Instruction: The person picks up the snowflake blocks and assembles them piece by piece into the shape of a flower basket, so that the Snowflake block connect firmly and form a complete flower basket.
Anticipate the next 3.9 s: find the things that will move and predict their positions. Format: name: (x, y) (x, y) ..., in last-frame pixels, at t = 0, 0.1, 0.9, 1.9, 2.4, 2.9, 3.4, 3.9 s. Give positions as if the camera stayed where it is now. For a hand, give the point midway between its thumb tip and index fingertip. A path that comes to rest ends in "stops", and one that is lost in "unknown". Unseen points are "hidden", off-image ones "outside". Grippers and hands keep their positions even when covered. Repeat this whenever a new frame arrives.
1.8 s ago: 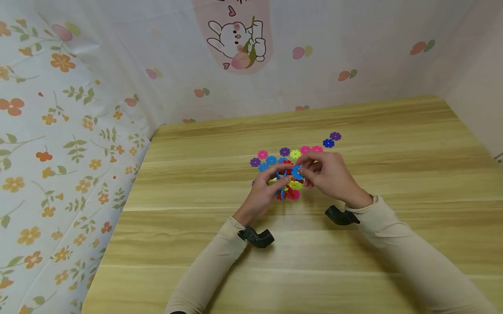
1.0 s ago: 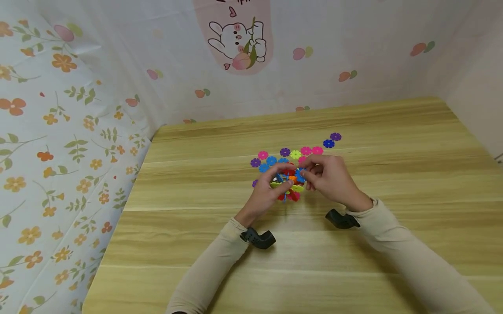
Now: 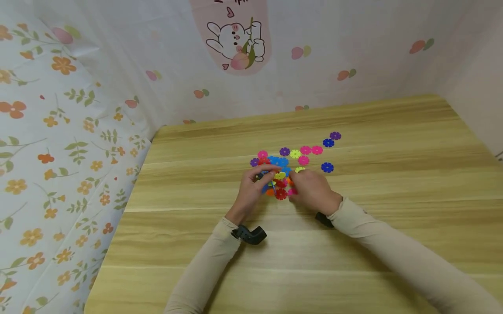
multicolored snowflake block assembly: (272, 177) (271, 178) (276, 181) (280, 183) (273, 180) (275, 179) (276, 176) (279, 175)
pink snowflake block: (292, 192) (293, 192) (295, 170) (296, 176) (281, 170) (282, 164) (285, 161) (288, 161)
dark blue snowflake block: (327, 167) (327, 167) hidden hidden (326, 166) (320, 175) (298, 170) (298, 169)
left hand: (280, 171) (282, 172) (286, 170) (291, 174) (279, 174) (281, 169) (286, 166) (289, 167)
right hand: (294, 192) (295, 191) (299, 169) (305, 170) (328, 169) (324, 172) (303, 168) (302, 167)

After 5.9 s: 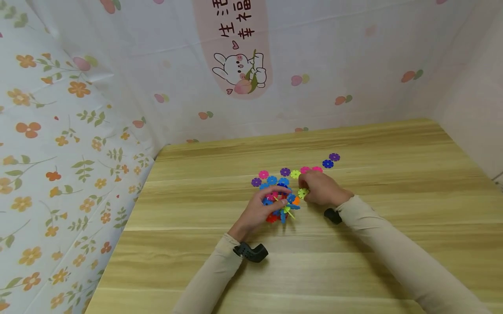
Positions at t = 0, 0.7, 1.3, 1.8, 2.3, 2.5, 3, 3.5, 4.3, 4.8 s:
multicolored snowflake block assembly: (281, 206) (282, 201) (282, 205) (273, 199) (273, 198) (272, 196) (274, 197) (277, 197) (273, 193) (271, 191)
pink snowflake block: (271, 198) (273, 194) (272, 197) (260, 195) (261, 195) (259, 192) (262, 194) (265, 193) (259, 192) (255, 190)
dark blue snowflake block: (282, 188) (283, 184) (283, 189) (269, 184) (268, 184) (267, 181) (270, 181) (273, 180) (265, 179) (259, 178)
yellow-green snowflake block: (303, 193) (297, 188) (293, 193) (281, 185) (279, 183) (278, 181) (281, 182) (285, 182) (276, 179) (269, 175)
orange snowflake block: (296, 201) (296, 201) (296, 201) (296, 201) (290, 198) (290, 199) (297, 190) (295, 189) (286, 187) (280, 180)
left hand: (291, 197) (291, 196) (291, 200) (280, 195) (280, 192) (278, 191) (283, 190) (288, 192) (278, 188) (271, 184)
right hand: (307, 193) (299, 186) (293, 192) (296, 197) (296, 202) (296, 202) (301, 188) (298, 187) (295, 186) (292, 197)

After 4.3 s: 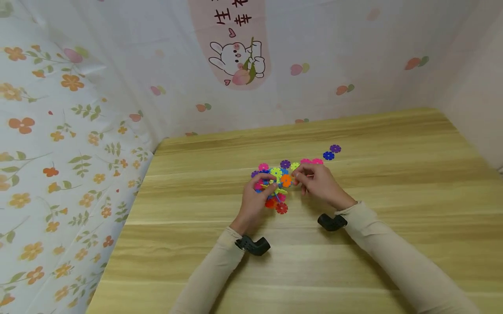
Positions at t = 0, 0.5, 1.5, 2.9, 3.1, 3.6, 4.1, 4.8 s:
multicolored snowflake block assembly: (273, 187) (271, 184) (275, 183) (280, 180) (282, 182) (271, 193) (264, 186) (268, 188)
orange snowflake block: (286, 181) (280, 174) (283, 171) (286, 166) (287, 168) (267, 177) (257, 168) (261, 172)
light blue snowflake block: (287, 183) (288, 182) (290, 179) (295, 177) (296, 175) hidden hidden hidden
red snowflake block: (281, 208) (281, 208) (281, 208) (281, 208) (281, 208) (281, 208) (280, 204) (291, 178)
right hand: (295, 179) (292, 190) (294, 179) (298, 176) (299, 174) (291, 182) (286, 208) (292, 177)

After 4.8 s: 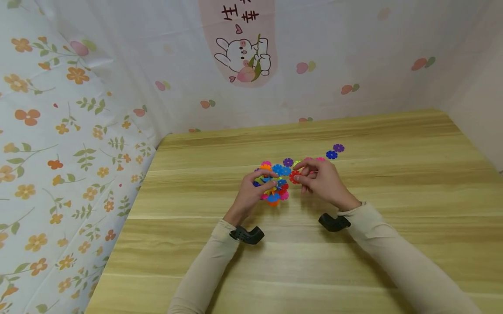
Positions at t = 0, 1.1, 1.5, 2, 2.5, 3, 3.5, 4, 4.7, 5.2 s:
multicolored snowflake block assembly: (271, 186) (283, 187) (283, 189) (286, 184) (285, 184) (286, 189) (289, 193) (280, 189) (279, 191) (282, 198)
yellow-green snowflake block: hidden hidden hidden (273, 180) (274, 180) (280, 195) (286, 211) (276, 204) (275, 206) (270, 211)
orange snowflake block: (266, 169) (277, 171) (280, 172) (283, 173) (283, 175) (289, 192) (297, 211) (288, 203) (287, 204) (282, 213)
light blue snowflake block: hidden hidden hidden hidden hidden hidden hidden (294, 193) (293, 194) (294, 207)
left hand: (280, 180) (292, 184) (286, 176) (284, 171) (290, 185) (291, 188) (292, 176) (283, 183) stops
right hand: (296, 176) (299, 184) (306, 176) (298, 180) (299, 184) (302, 187) (302, 181) (312, 177) (313, 180) (301, 172)

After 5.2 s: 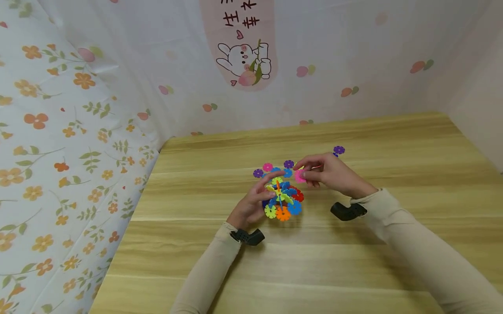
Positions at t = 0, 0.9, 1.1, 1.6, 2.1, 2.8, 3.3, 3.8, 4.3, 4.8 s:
multicolored snowflake block assembly: (283, 198) (289, 203) (290, 203) (289, 204) (287, 205) (291, 203) (284, 192) (288, 193) (289, 190) (292, 193)
yellow-green snowflake block: (271, 211) (277, 218) (279, 219) (277, 217) (275, 218) (279, 218) (281, 208) (288, 211) (290, 208) (293, 211)
orange snowflake block: (283, 214) (290, 221) (292, 222) (291, 221) (289, 222) (292, 221) (293, 204) (299, 206) stops
light blue snowflake block: (295, 208) (302, 215) (303, 215) (302, 216) (300, 217) (304, 216) (298, 195) (303, 194) hidden hidden
pink snowflake block: (300, 176) (297, 184) (297, 185) (298, 185) (295, 187) (298, 185) (284, 177) (286, 175) (287, 173) (292, 175)
pink snowflake block: (321, 163) (321, 163) (321, 163) (321, 163) (321, 163) (322, 167) (320, 186) (318, 193) (309, 197) (310, 199)
left hand: (283, 182) (290, 187) (290, 187) (292, 190) (291, 194) (293, 188) (286, 190) (287, 190) (283, 177) (291, 181)
right hand: (301, 173) (299, 184) (300, 186) (303, 179) (331, 162) (324, 167) (324, 185) (320, 190) (311, 192) (310, 196)

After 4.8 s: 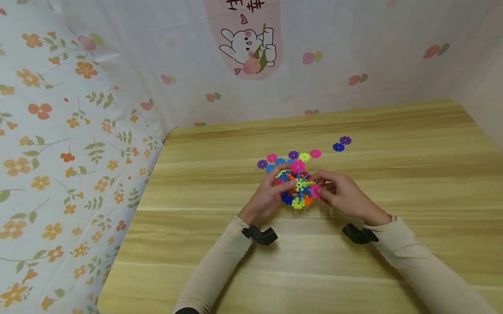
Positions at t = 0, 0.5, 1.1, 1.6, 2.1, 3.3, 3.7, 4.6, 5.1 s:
orange snowflake block: (308, 199) (310, 200) (310, 200) (308, 197) (307, 205) (311, 205) (304, 198) (308, 190) (307, 187)
pink snowflake block: (297, 167) (295, 168) (293, 170) (291, 165) (294, 171) (298, 173) (290, 167) (288, 162) (286, 160)
pink snowflake block: (316, 190) (314, 190) (314, 190) (316, 174) (310, 176) (311, 179) (302, 171) (301, 163) (299, 161)
left hand: (296, 173) (298, 175) (299, 181) (297, 180) (296, 185) (303, 188) (294, 181) (296, 175) (294, 175)
right hand: (316, 188) (316, 188) (315, 188) (319, 171) (311, 172) (312, 173) (328, 148) (316, 156) (316, 158)

